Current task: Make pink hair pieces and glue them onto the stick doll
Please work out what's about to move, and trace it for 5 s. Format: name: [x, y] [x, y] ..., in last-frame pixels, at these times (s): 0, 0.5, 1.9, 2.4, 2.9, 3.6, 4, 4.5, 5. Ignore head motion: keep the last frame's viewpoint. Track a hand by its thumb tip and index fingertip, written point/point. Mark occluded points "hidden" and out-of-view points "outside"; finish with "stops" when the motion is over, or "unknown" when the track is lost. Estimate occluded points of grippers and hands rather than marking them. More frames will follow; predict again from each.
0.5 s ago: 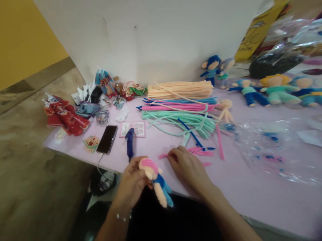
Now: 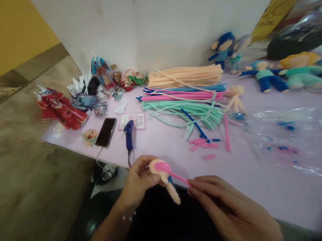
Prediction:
pink-haired pipe cleaner doll: [164, 175] [167, 179] [169, 179] [172, 182] [173, 181] [175, 183] [175, 181] [175, 182] [175, 185]
short pink pipe cleaner piece: [178, 177] [173, 184] [184, 184] [195, 190] [196, 188] [197, 186] [197, 187] [190, 183] [189, 185]
left hand: [162, 175]/[157, 161] [165, 182]/[161, 165] [160, 182]/[157, 168] [170, 189]/[162, 173] [163, 184]/[159, 170] [162, 177]/[159, 169] [165, 179]/[160, 170] [162, 176]/[158, 167] [161, 176]/[159, 167]
right hand: [192, 185]/[184, 186] [190, 184]/[180, 185] [185, 187]/[181, 189] [184, 185]/[183, 192] [186, 187]/[187, 197] [186, 184]/[182, 192] [186, 183]/[184, 197] [175, 177]/[179, 190] [178, 184]/[182, 193]

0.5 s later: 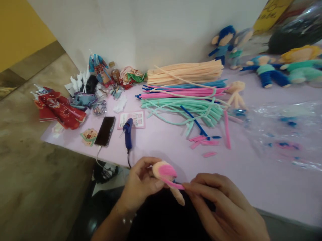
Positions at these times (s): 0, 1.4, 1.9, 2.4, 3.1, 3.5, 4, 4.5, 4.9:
pink-haired pipe cleaner doll: [167, 177] [169, 178] [172, 180] [173, 179] [175, 181] [175, 179] [175, 180] [176, 183] [180, 195]
short pink pipe cleaner piece: [173, 184] [183, 184] [194, 190] [194, 188] [194, 186] [195, 186] [188, 182] [187, 184] [178, 178]
left hand: [165, 181]/[160, 163] [160, 181]/[156, 166] [170, 187]/[161, 172] [163, 183]/[159, 168] [162, 175]/[159, 167] [165, 178]/[160, 169] [162, 175]/[158, 165] [160, 174]/[159, 165] [159, 168]/[162, 165]
right hand: [190, 182]/[180, 183] [185, 186]/[181, 188] [184, 184]/[183, 191] [186, 185]/[187, 195] [186, 183]/[182, 190] [187, 182]/[184, 195] [175, 176]/[180, 188] [178, 182]/[183, 191] [180, 178]/[189, 183]

